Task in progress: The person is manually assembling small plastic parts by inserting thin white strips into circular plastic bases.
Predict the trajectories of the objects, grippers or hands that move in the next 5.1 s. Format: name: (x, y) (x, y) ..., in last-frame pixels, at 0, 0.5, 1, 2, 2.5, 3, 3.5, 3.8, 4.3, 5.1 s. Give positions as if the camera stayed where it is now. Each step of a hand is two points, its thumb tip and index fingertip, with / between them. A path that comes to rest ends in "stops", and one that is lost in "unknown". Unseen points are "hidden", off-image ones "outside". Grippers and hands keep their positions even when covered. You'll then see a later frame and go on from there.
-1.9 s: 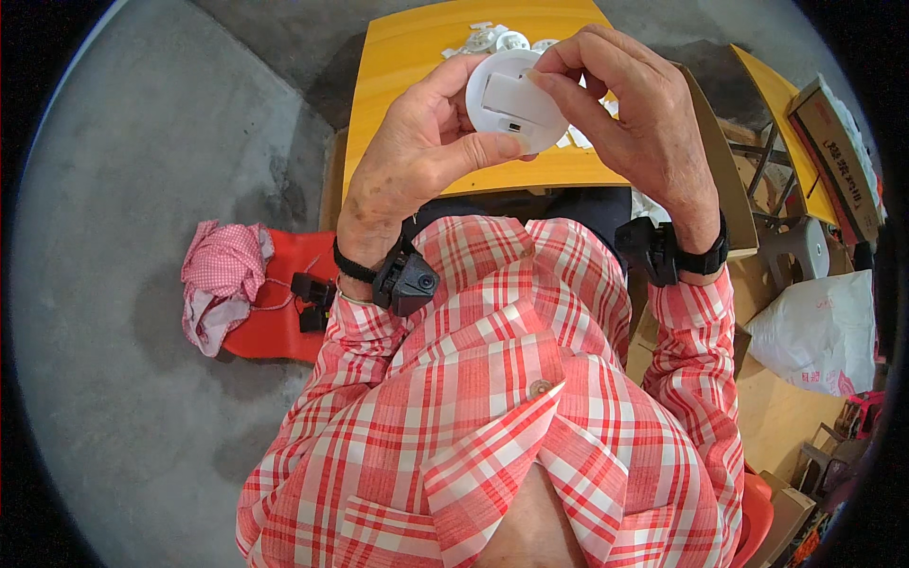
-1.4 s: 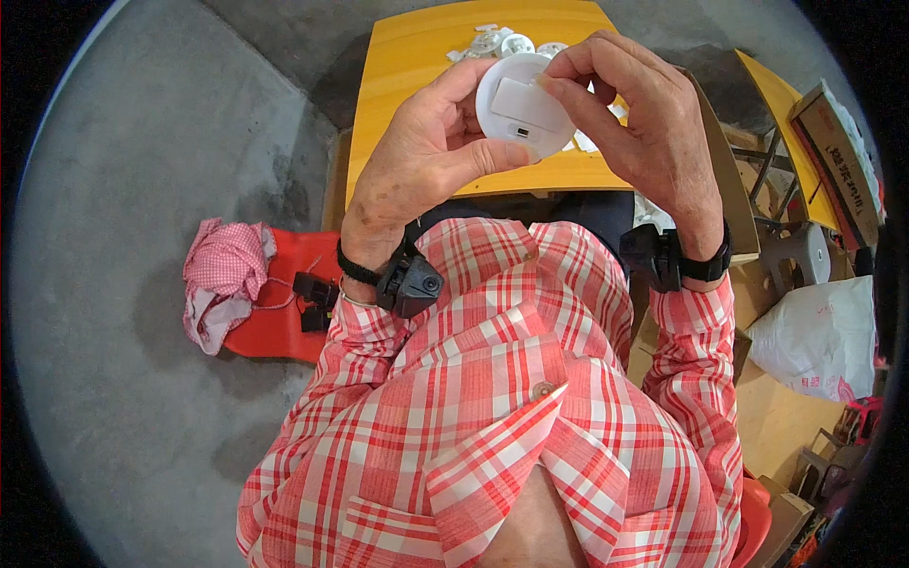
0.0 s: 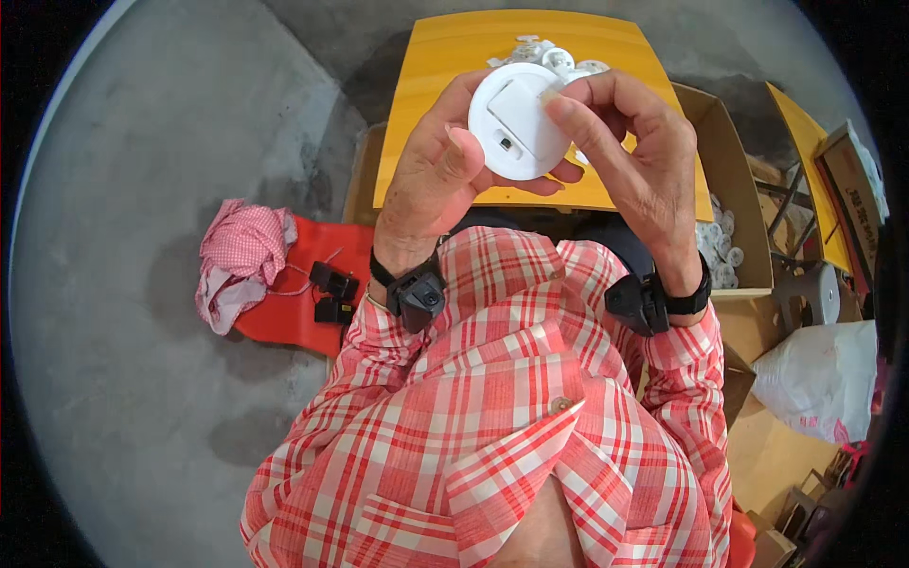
round white plastic base: (520, 121) (484, 124) (485, 119) (537, 118) (545, 119) (528, 113) (526, 121) (524, 119) (523, 129) (515, 131)
white rectangular cover strip: (524, 115) (488, 118) (491, 115) (542, 120) (550, 120) (538, 116) (536, 127) (532, 123) (530, 132) (524, 135)
left hand: (457, 137)/(524, 71) (384, 132)/(497, 85) (388, 114)/(505, 83) (531, 100)/(541, 89) (540, 106)/(534, 88) (523, 89)/(527, 85) (532, 105)/(516, 87) (527, 103)/(520, 97) (533, 119)/(528, 110) (514, 120)/(528, 110)
right hand: (554, 112)/(566, 101) (523, 115)/(543, 113) (520, 106)/(536, 103) (570, 110)/(571, 106) (559, 120)/(565, 113) (560, 118)/(551, 102) (547, 141)/(550, 112) (545, 139)/(552, 108) (546, 155)/(551, 110) (631, 135)/(640, 124)

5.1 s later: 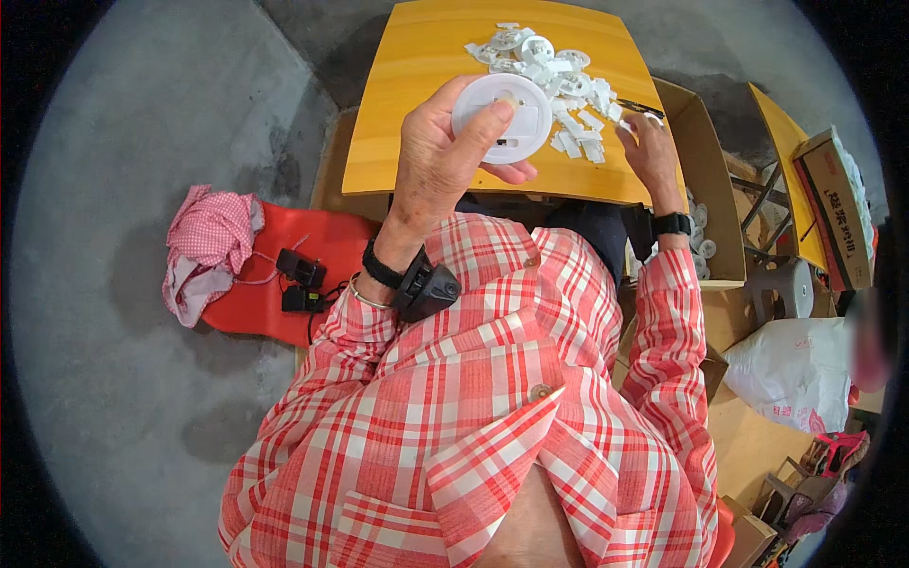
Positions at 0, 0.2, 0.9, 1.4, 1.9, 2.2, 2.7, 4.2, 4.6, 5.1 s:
small black screwdriver: hidden hidden hidden (570, 144) (550, 126) (548, 128) (547, 126) (525, 127) (526, 126) (533, 124)
left hand: (502, 106)/(516, 98) (508, 113)/(517, 94) (508, 118)/(518, 88) (509, 121)/(514, 94) (512, 123)/(517, 93) (511, 124)/(519, 95) (510, 124)/(519, 95) (507, 122)/(516, 96) (505, 128)/(510, 99) (509, 114)/(512, 107)
right hand: (615, 128)/(623, 117) (617, 142)/(630, 133) (632, 127)/(630, 133) (572, 157)/(581, 141) (567, 152)/(566, 134) (565, 153)/(565, 135) (563, 149)/(566, 137) (546, 133)/(538, 148) (538, 140)/(551, 144) (552, 147)/(552, 139)

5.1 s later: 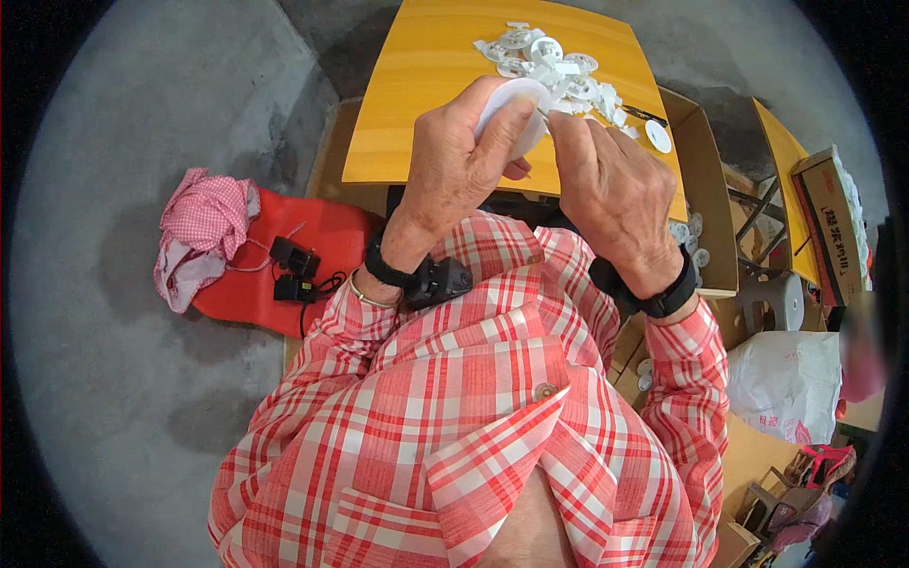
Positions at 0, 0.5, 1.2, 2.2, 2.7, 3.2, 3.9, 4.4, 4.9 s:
round white plastic base: (513, 116) (509, 123) (520, 124) (543, 121) (546, 126) (546, 128) (530, 123) (533, 123) (540, 125)
white rectangular cover strip: hidden (513, 125) (526, 125) (544, 119) (546, 124) (546, 125) (530, 122) (533, 120) (541, 123)
small black screwdriver: (550, 119) (598, 145) (581, 136) (603, 129) hidden hidden hidden hidden hidden
left hand: (526, 107)/(527, 102) (502, 83)/(528, 99) (527, 101)/(532, 98) (546, 123)/(537, 93) (552, 132)/(539, 103) stops
right hand: (564, 145)/(566, 137) (566, 138)/(575, 132) (548, 131)/(552, 108) (580, 128)/(580, 118) (583, 130)/(582, 113) (569, 139)/(566, 112) (574, 139)/(556, 106) (565, 140)/(556, 113) (565, 142)/(559, 113)

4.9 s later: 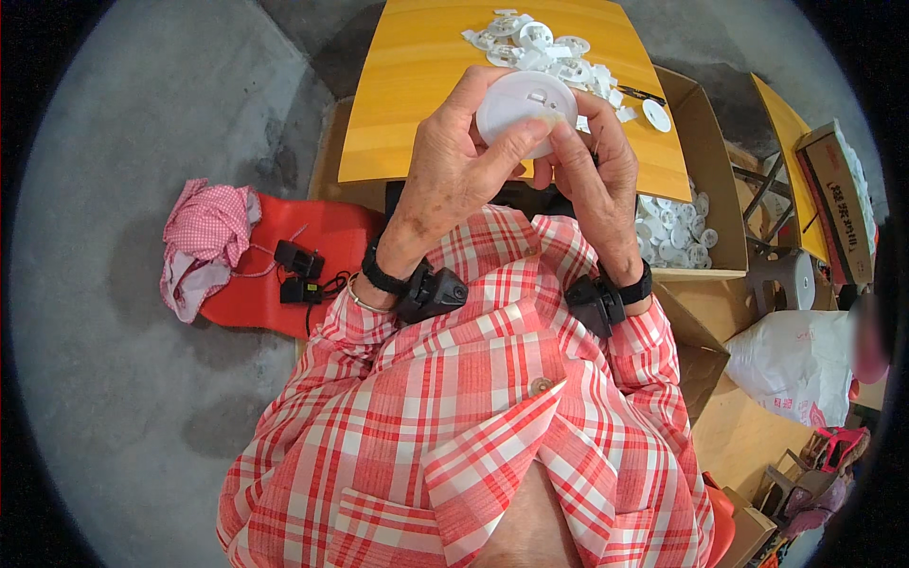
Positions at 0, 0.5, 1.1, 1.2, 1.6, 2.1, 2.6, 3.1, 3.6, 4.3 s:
round white plastic base: (527, 114) (505, 118) (508, 120) (510, 121) (512, 121) (510, 121) (517, 120) (505, 112) (559, 130) (586, 163)
white rectangular cover strip: (527, 111) (505, 117) (507, 120) (508, 121) (510, 122) (508, 120) (507, 118) (506, 116) (560, 132) (586, 163)
small black screwdriver: hidden (583, 135) (566, 159) (567, 150) (557, 139) (546, 130) (545, 129) (591, 148) (609, 141) hidden
left hand: (536, 122)/(521, 79) (534, 128)/(521, 94) (521, 130)/(524, 99) (522, 131)/(525, 100) (520, 133)/(526, 103) (526, 133)/(527, 100) (525, 129)/(531, 99) (524, 109)/(529, 96) (543, 84)/(575, 103) (561, 163)/(559, 146)
right hand: (554, 129)/(546, 100) (574, 138)/(572, 129) (561, 164)/(565, 141) (563, 160)/(574, 144) (563, 153)/(579, 147) (563, 156)/(570, 153) (560, 133)/(563, 149) (581, 147)/(575, 158) (578, 138)/(575, 124) (612, 168)/(599, 163)

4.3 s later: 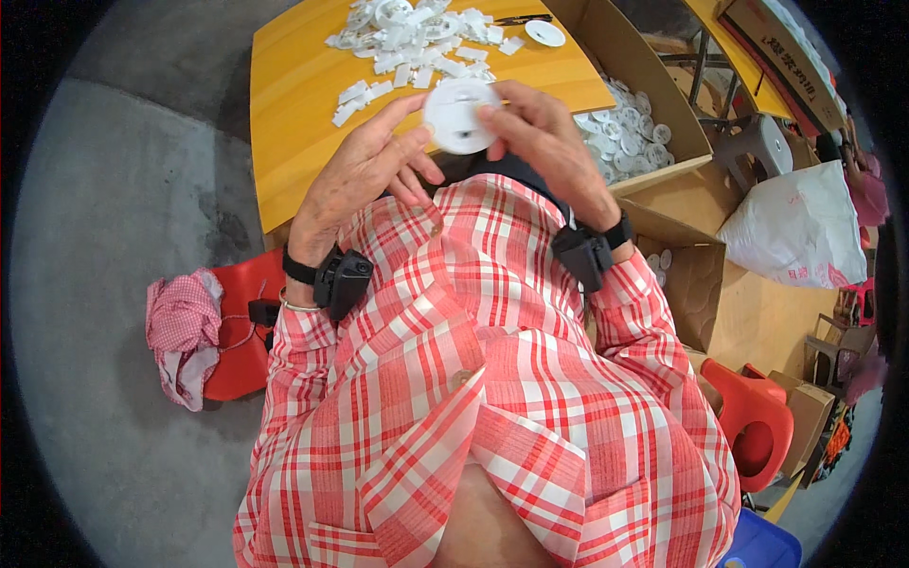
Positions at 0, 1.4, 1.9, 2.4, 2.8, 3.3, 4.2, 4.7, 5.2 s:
small black screwdriver: hidden hidden hidden hidden hidden hidden (471, 41) (435, 36) (409, 68)
round white plastic base: hidden (435, 31) (416, 31) (397, 32) (345, 46) (329, 90) (343, 117) (339, 115) (327, 129)
white rectangular cover strip: hidden hidden hidden hidden hidden hidden (455, 56) (392, 58) (358, 99)
left hand: (426, 129)/(431, 111) (377, 82)/(367, 76) (435, 43)/(436, 21) (394, 50)/(398, 35) (345, 49)/(338, 38) (316, 97)/(330, 78) (323, 111)/(342, 91) (333, 105)/(344, 86) (342, 105)/(338, 94)
right hand: (488, 107)/(478, 108) (633, 248)/(629, 249) (615, 224)/(611, 226) (615, 225)/(610, 224) (644, 205)/(639, 205) (564, 95)/(562, 101) (456, 62)/(465, 52) (405, 46)/(402, 54) (372, 87)/(368, 83)

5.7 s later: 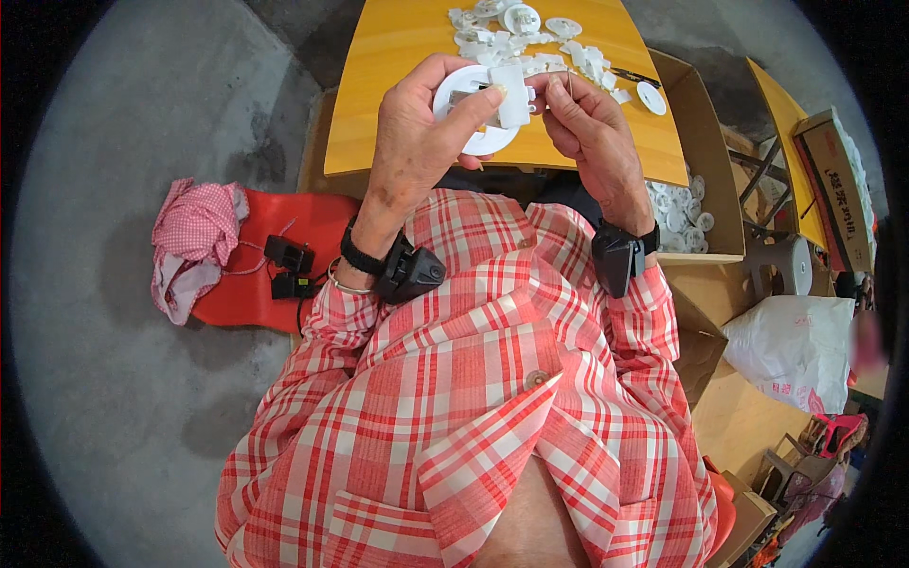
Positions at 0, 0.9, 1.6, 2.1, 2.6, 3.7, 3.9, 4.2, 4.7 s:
small black screwdriver: (571, 91) (590, 99) (606, 98) (580, 111) (561, 122) (568, 124) (601, 100) (590, 98) (583, 100)
round white plastic base: (476, 109) (515, 93) (500, 91) (486, 83) (494, 93) (512, 138) (504, 114) stops
white rectangular cover strip: (510, 97) (547, 88) (543, 97) (540, 125) (529, 139) (523, 151) (535, 115) (513, 113) (509, 114)
left hand: (501, 95)/(488, 77) (503, 119)/(496, 58) (443, 106)/(487, 52) (466, 106)/(471, 54) (517, 146)/(483, 51) (469, 103)/(509, 99) (454, 95)/(494, 78) (450, 95)/(500, 74) (450, 94)/(501, 75)
right hand: (556, 84)/(526, 86) (564, 91)/(556, 93) (561, 93)/(563, 92) (558, 110)/(545, 121) (545, 119)/(531, 134) (536, 131)/(541, 115) (546, 104)/(557, 88) (534, 92)/(548, 79) (529, 95)/(538, 83)

